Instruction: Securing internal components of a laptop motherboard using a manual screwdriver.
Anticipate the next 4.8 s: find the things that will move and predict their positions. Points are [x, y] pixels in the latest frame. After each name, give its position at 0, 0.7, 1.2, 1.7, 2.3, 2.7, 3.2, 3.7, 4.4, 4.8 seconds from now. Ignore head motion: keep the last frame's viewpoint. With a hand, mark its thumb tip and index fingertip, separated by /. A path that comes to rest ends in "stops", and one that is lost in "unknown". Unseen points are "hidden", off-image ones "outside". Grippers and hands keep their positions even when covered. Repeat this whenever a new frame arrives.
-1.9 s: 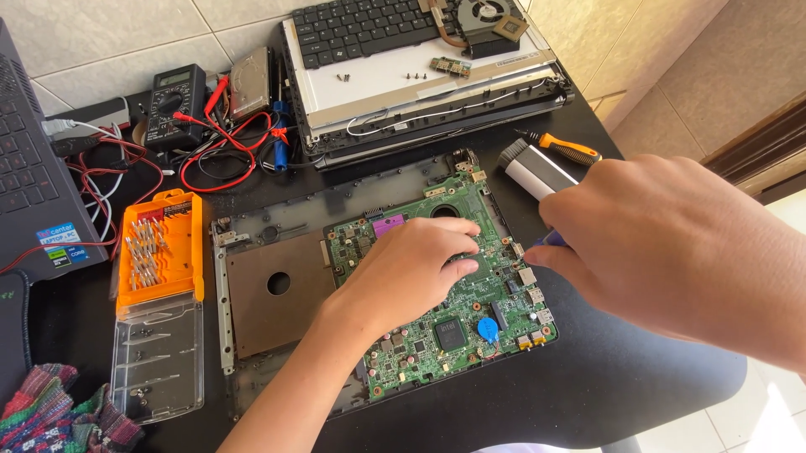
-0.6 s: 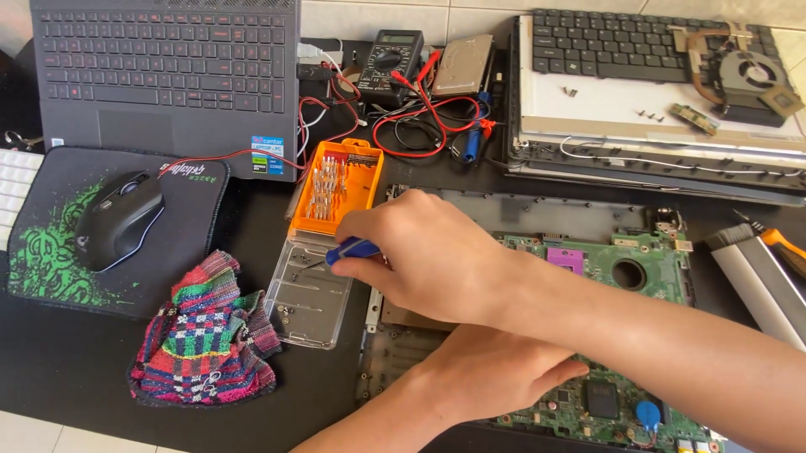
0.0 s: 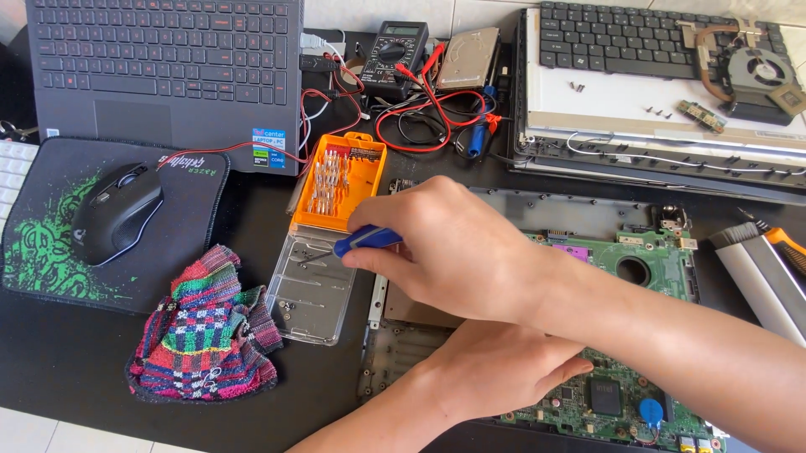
blue and grey screwdriver: [359, 240] [757, 289] outside outside outside outside outside outside outside outside
tiny screw: hidden [538, 271] [632, 335] [648, 356] [676, 368] [743, 409] hidden hidden hidden hidden
left hand: [582, 365]/[569, 350] [589, 307]/[594, 292] [648, 356]/[665, 335] [672, 367]/[679, 358] [665, 375]/[674, 367] [722, 414]/[730, 404] outside outside outside outside
right hand: [350, 262]/[355, 251] [770, 313]/[747, 261] outside outside outside outside outside outside outside outside

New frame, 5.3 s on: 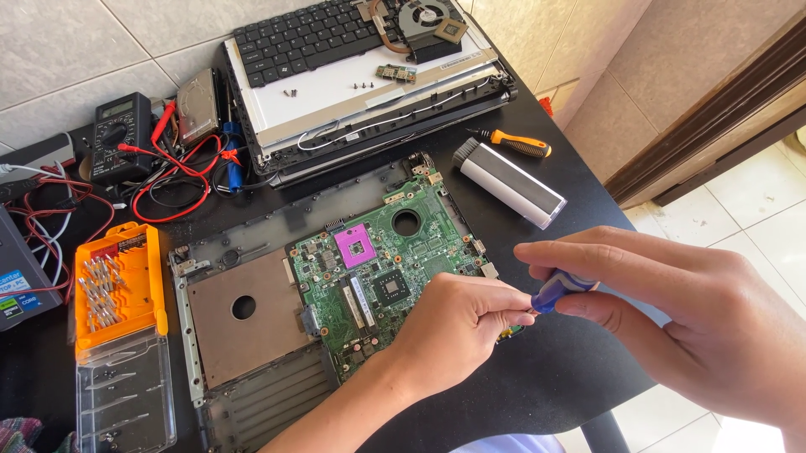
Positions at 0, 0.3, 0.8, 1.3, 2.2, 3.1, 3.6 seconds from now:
blue and grey screwdriver: [554, 289] [559, 297] [545, 310] [550, 299] [536, 312] [552, 294] hidden
left hand: [531, 316]/[541, 313] [543, 323]/[538, 317] [533, 324]/[520, 335] [538, 322]/[526, 335] [517, 313]/[487, 338] [522, 320]/[525, 328] [518, 327]/[514, 337]
right hand: [572, 303]/[529, 256] [554, 329]/[543, 274] [549, 328]/[551, 288] [547, 322]/[548, 290] [518, 336]/[521, 313] [557, 326]/[492, 306] [577, 329]/[560, 349]

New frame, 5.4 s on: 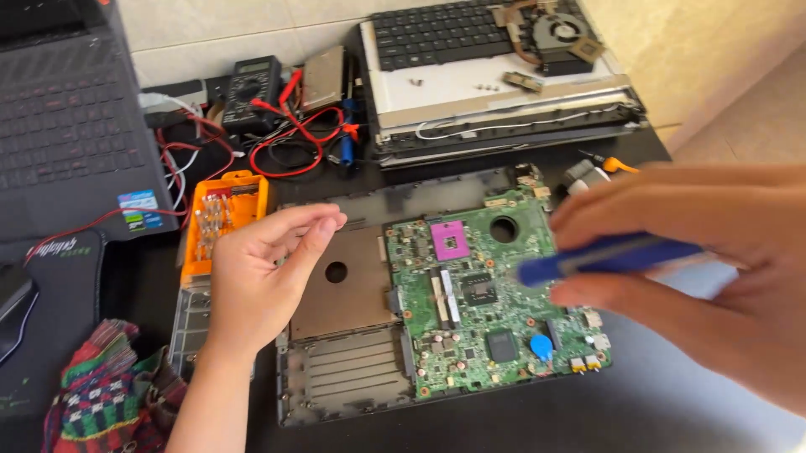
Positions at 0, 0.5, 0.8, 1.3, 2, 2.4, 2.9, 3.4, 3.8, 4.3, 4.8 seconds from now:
blue and grey screwdriver: hidden [257, 252] [229, 271] [233, 266] [479, 216] [507, 231] [525, 235] [545, 241] stops
tiny screw: hidden hidden hidden hidden [369, 265] [404, 276] [416, 279] [424, 276] [424, 275] stops
left hand: [330, 223]/[339, 215] [40, 199]/[98, 188] [44, 199]/[101, 191] [51, 199]/[109, 192] [356, 274]/[363, 253] [410, 297]/[412, 278] [416, 291]/[419, 285] [421, 287]/[423, 280] stops

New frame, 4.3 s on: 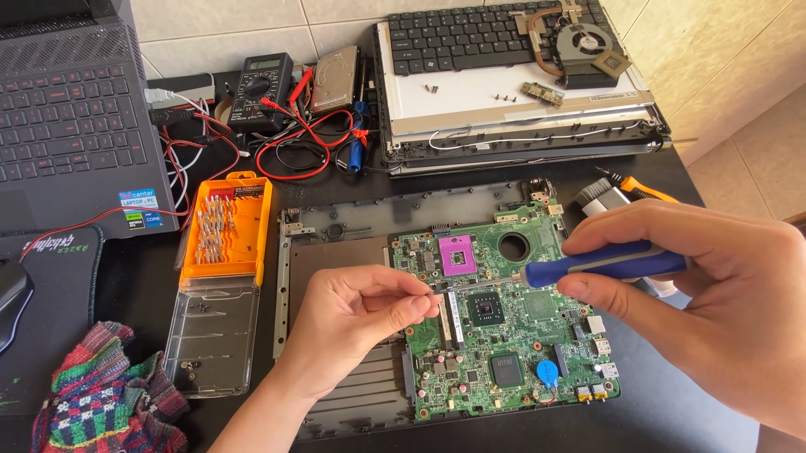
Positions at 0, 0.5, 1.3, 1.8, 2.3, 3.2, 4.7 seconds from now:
blue and grey screwdriver: [567, 269] [566, 273] [641, 309] [676, 307] [625, 304] [620, 308] [597, 330]
tiny screw: [435, 293] [431, 291] [529, 343] hidden hidden hidden hidden
left hand: [428, 307]/[430, 299] [427, 306]/[428, 296] [518, 355]/[526, 338] [594, 354]/[600, 338] [579, 338]/[589, 322] [574, 339]/[581, 326] [570, 345]/[555, 357]
right hand: [566, 288]/[569, 252] [560, 297]/[573, 234] [641, 327]/[645, 207] [637, 322]/[635, 243] [619, 316]/[592, 263] [621, 319]/[591, 272] [579, 383]/[577, 295]

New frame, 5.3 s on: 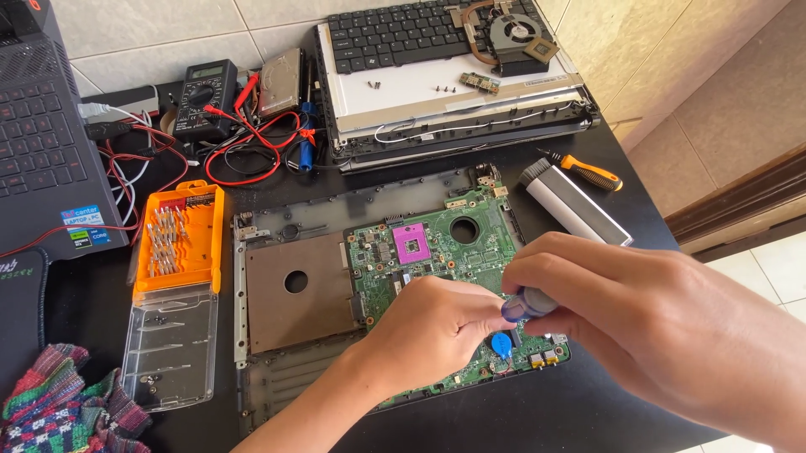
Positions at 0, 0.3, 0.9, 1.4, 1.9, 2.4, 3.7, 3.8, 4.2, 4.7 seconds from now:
blue and grey screwdriver: [523, 306] [529, 300] [512, 308] [513, 315] [518, 319] [512, 317] [511, 311] [511, 311] [512, 312] [514, 322]
left hand: [507, 322]/[501, 338] [499, 315]/[491, 339] [504, 320]/[513, 332] [508, 324]/[519, 332] [504, 320]/[517, 332] [504, 319]/[519, 325] [492, 317]/[518, 328] [493, 317]/[507, 333] [511, 324]/[516, 330] [460, 307]/[463, 312]
right hand: [540, 319]/[517, 295] [512, 333]/[533, 280] [524, 335]/[486, 284] [530, 327]/[484, 299] [536, 317]/[480, 302] [534, 301]/[482, 314] [549, 319]/[505, 313] [549, 301]/[524, 312] [540, 336]/[531, 316] [526, 332]/[570, 337]

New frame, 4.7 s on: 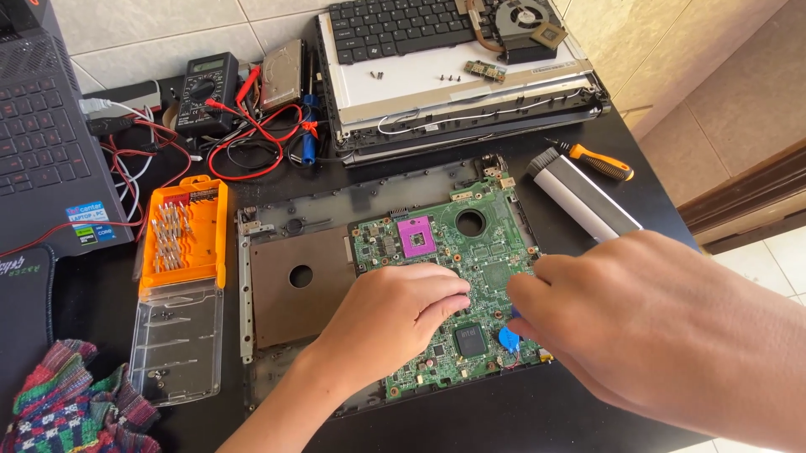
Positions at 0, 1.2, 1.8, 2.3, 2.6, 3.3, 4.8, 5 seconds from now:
blue and grey screwdriver: [518, 313] [553, 293] [533, 188] [214, 170] [219, 174] [225, 177] [475, 145] [477, 147]
left hand: [463, 299]/[466, 303] [449, 311]/[445, 324] [452, 315]/[456, 316] [449, 308]/[452, 315] [452, 321]/[451, 323] [453, 304]/[458, 310] [371, 227]/[376, 207] [368, 227]/[375, 213]
right hand: [531, 323]/[576, 328] [536, 304]/[557, 294] [507, 209]/[511, 197] [199, 176]/[220, 177] [204, 182]/[225, 185] [209, 187]/[227, 187] [470, 141]/[475, 140] [474, 143]/[476, 139]

